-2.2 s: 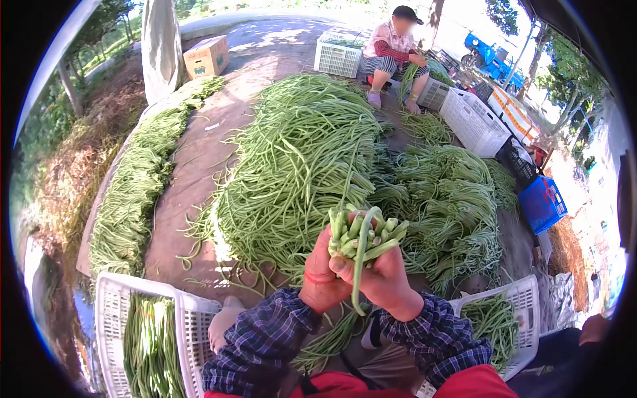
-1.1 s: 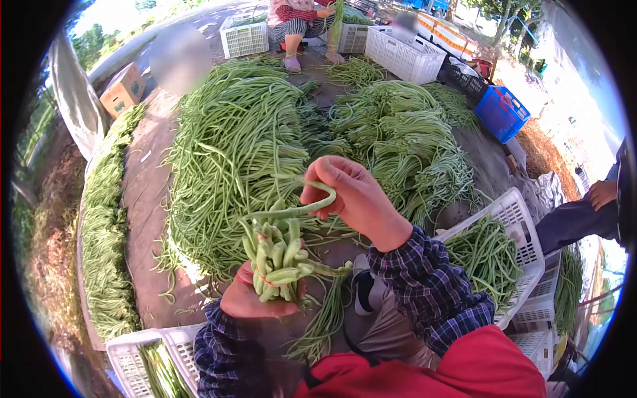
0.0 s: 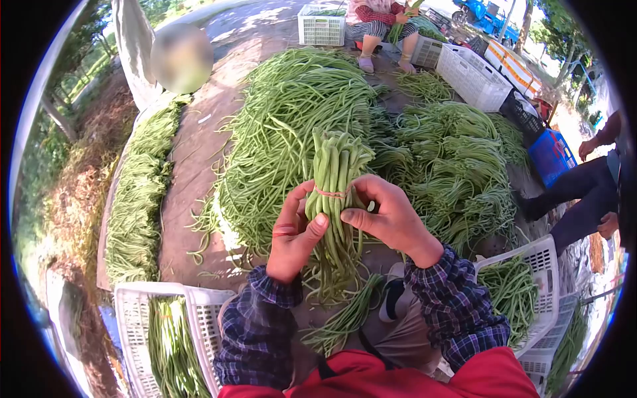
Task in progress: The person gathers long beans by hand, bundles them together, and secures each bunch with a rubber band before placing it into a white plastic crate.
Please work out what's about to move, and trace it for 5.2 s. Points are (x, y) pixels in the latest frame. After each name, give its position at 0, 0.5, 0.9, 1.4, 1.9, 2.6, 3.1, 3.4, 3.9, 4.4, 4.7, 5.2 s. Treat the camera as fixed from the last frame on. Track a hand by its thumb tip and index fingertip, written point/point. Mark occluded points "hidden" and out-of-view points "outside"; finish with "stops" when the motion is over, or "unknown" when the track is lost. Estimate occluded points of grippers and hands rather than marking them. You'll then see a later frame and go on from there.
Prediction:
bundle of long beans with red rubber band: (334, 209) (310, 213) (312, 224) (258, 221) (281, 234) (281, 228) (297, 234) (306, 236) (292, 233) (305, 241) (306, 241) (285, 239)
few loose long beans: (393, 232) (359, 234) (333, 235) (355, 239) (384, 217) (335, 227) (362, 227) (356, 241) (337, 242) (348, 254) (350, 259) (341, 274)
left hand: (325, 216)/(313, 180) (322, 230)/(312, 192) (297, 203)/(305, 193) (207, 195)/(241, 186) (229, 201)/(278, 197) (232, 199)/(272, 184) (288, 218)/(294, 191) (315, 232)/(310, 195) (304, 230)/(299, 202) (299, 235)/(307, 206) (297, 233)/(305, 208) (253, 220)/(272, 203)
right hand: (343, 215)/(346, 191) (333, 220)/(334, 209) (331, 224)/(334, 210) (361, 251)/(363, 247) (358, 223)/(357, 228) (307, 259)/(310, 245) (336, 253)/(336, 234) (343, 253)/(343, 242) (312, 254)/(318, 241) (323, 257)/(335, 251) (323, 262)/(339, 257) (324, 280)/(338, 275)

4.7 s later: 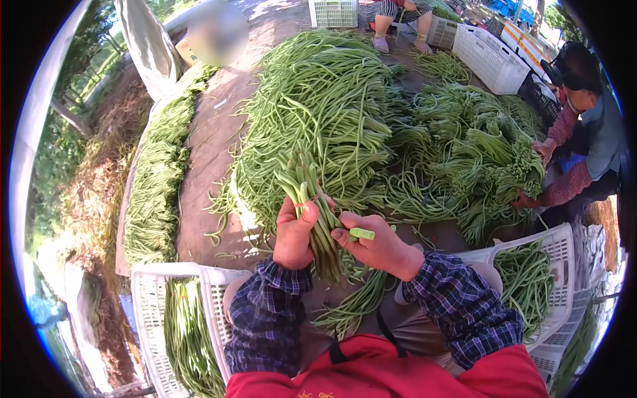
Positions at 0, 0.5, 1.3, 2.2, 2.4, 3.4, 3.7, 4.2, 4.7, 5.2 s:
bundle of long beans with red rubber band: (315, 214) (293, 212) (276, 206) (300, 201) (310, 190) (334, 171) (336, 164) (318, 170) (289, 175) (306, 180)
few loose long beans: (360, 234) (352, 250) (401, 167) (325, 215) (334, 201) (388, 166) (375, 177) (341, 191) (348, 249) (417, 162)
left hand: (304, 204)/(315, 181) (261, 192)/(281, 177) (230, 178)/(274, 162) (265, 179)/(290, 173) (262, 171)/(293, 166) (345, 201)/(341, 170) (349, 200)/(337, 163) (334, 189)/(323, 168) (286, 167)/(291, 160) (292, 173)/(314, 169)
right hand: (333, 236)/(349, 232) (334, 256)/(349, 252) (374, 185)/(376, 172) (301, 228)/(307, 192) (310, 218)/(314, 185) (357, 184)/(371, 169) (351, 185)/(360, 170) (343, 197)/(348, 190) (350, 254)/(347, 245) (404, 171)/(401, 169)

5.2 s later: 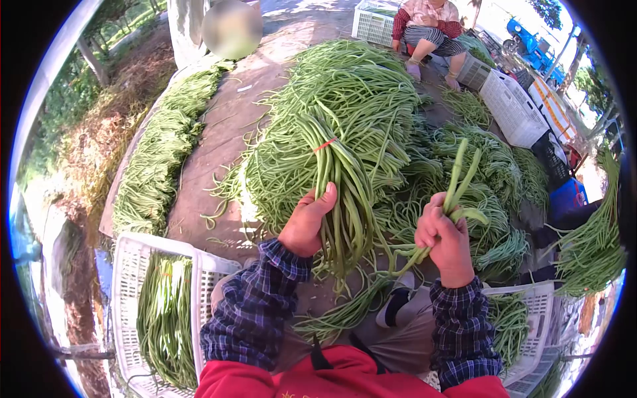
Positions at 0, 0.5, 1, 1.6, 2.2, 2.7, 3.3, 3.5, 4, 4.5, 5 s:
bundle of long beans with red rubber band: (341, 194) (354, 181) (401, 204) (403, 212) (406, 213) (399, 214) (380, 212) (358, 206) (320, 190) (338, 200) (339, 195)
few loose long beans: (450, 204) (409, 197) (449, 186) (447, 199) (444, 199) (439, 195) (426, 195) (449, 197) (534, 231) (543, 316) hidden
left hand: (330, 184)/(350, 185) (365, 205)/(363, 180) (343, 178)/(342, 163) (377, 236)/(384, 207) (389, 227)/(392, 189) (392, 238)/(392, 192) (394, 244)/(396, 222) (376, 228)/(377, 206) (345, 217)/(340, 186) (348, 201)/(344, 176) (355, 206)/(346, 180)
right hand: (437, 209)/(434, 206) (378, 209)/(392, 182) (425, 183)/(416, 176) (421, 208)/(405, 201) (426, 202)/(404, 193) (424, 195)/(401, 187) (419, 191)/(399, 187) (448, 188)/(427, 186) (548, 208)/(543, 208) (546, 311)/(553, 303) (498, 326)/(506, 312)

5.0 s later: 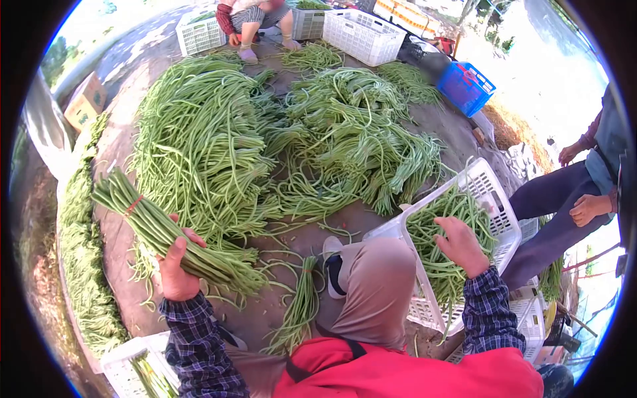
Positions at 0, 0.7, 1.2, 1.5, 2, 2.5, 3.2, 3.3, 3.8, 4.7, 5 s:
bundle of long beans with red rubber band: (169, 237) (195, 248) (207, 233) (223, 216) (231, 215) (223, 238) (237, 238) (228, 237) (243, 237) (239, 242) (242, 233)
left hand: (180, 239)/(173, 217) (225, 280)/(214, 257) (244, 269)/(232, 243) (242, 257)/(229, 229) (259, 249)/(212, 210) (257, 282)/(243, 246) (269, 285)/(258, 254) (264, 283)/(253, 256) (273, 285)/(262, 248) (271, 282)/(256, 246) (268, 273)/(247, 237)
right hand: (437, 242)/(436, 223) (209, 262)/(195, 230) (200, 246)/(193, 215) (210, 229)/(207, 214) (213, 230)/(212, 216) (206, 261)/(196, 228) (225, 230)/(218, 177) (222, 244)/(210, 186) (222, 227)/(222, 199) (231, 227)/(216, 191) (223, 243)/(218, 212)

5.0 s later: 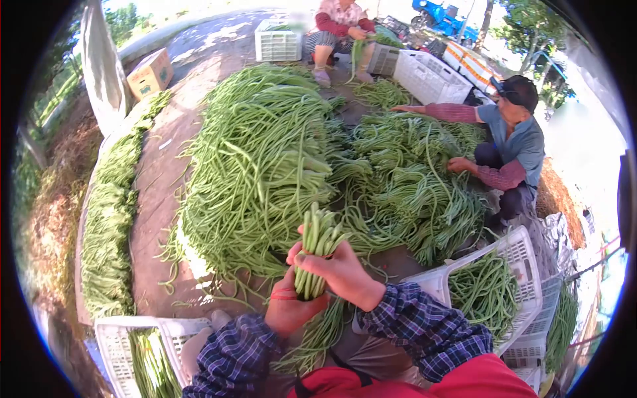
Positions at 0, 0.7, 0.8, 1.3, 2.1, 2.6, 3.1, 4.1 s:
bundle of long beans with red rubber band: (316, 257) (314, 254) (311, 254) (306, 250) (314, 271) (311, 276) (311, 272) (322, 276)
left hand: (326, 298)/(314, 261) (310, 293)/(304, 262) (306, 290)/(302, 262) (305, 286)/(301, 260) (308, 284)/(304, 278) (304, 283)/(295, 267) (304, 280)/(294, 264) (319, 280)/(309, 264)
right hand: (301, 263)/(298, 232) (302, 272)/(297, 240) (300, 272)/(295, 237) (290, 268)/(290, 230) (317, 270)/(294, 231) (302, 280)/(293, 235) (307, 272)/(295, 231) (306, 265)/(305, 240)

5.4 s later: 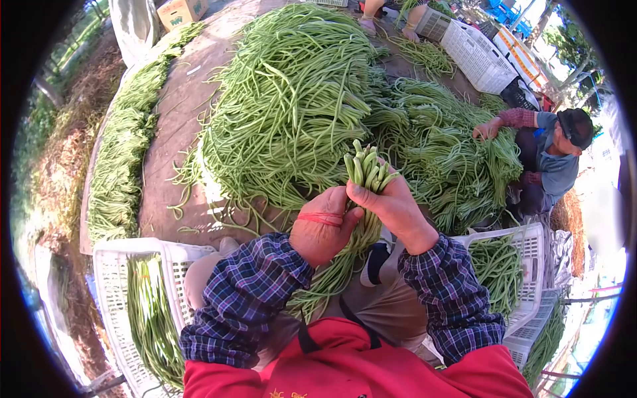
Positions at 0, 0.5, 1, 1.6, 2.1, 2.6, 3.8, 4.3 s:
bundle of long beans with red rubber band: (362, 217) (362, 217) (371, 203) (357, 174) (361, 186) (370, 195) (327, 158) (204, 178)
left hand: (356, 211)/(355, 191) (356, 209)/(354, 188) (359, 205)/(353, 189) (378, 220)/(336, 149) (371, 230)/(363, 166) (381, 235)/(367, 166) (355, 201)/(337, 154) (214, 177)/(202, 148)
right hand: (349, 187)/(351, 164) (349, 185)/(349, 160) (410, 158)/(380, 138) (351, 163)/(348, 145) (376, 167)/(362, 114) (372, 148)/(376, 142) (340, 215)/(356, 108) (275, 266)/(256, 198)

